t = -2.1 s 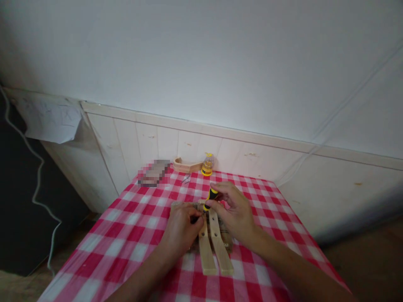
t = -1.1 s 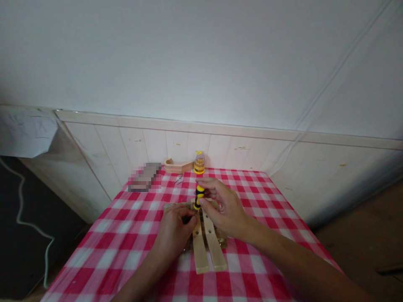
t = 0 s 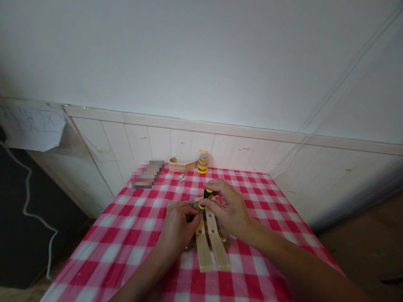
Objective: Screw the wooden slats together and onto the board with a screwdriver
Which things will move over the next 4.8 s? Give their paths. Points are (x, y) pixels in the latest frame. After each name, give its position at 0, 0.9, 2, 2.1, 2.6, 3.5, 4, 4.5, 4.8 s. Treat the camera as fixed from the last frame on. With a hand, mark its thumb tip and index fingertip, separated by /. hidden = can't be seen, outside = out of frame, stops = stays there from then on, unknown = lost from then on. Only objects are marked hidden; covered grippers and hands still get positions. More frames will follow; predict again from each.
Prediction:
yellow and black screwdriver: (205, 198) (203, 199) (203, 197) (203, 197) (203, 197) (204, 196) (201, 212) (201, 212) (205, 209)
right hand: (202, 198)/(202, 187) (204, 199)/(199, 188) (206, 196)/(200, 187) (205, 195)/(201, 187) (207, 198)/(203, 186) (203, 197)/(207, 186) (200, 211)/(201, 200) (200, 212)/(204, 202) (201, 205)/(210, 198)

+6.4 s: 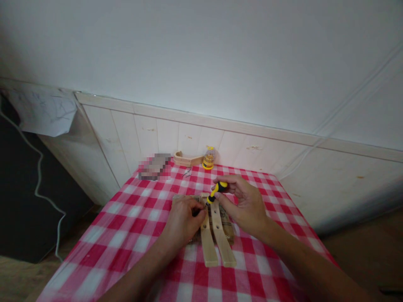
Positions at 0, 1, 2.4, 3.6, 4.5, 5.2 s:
yellow and black screwdriver: (215, 192) (213, 192) (215, 192) (208, 197) (210, 192) (212, 192)
right hand: (218, 192)/(216, 181) (211, 193)/(215, 182) (212, 191)/(215, 183) (212, 196)/(205, 182) (213, 194)/(211, 178) (209, 194)/(215, 181)

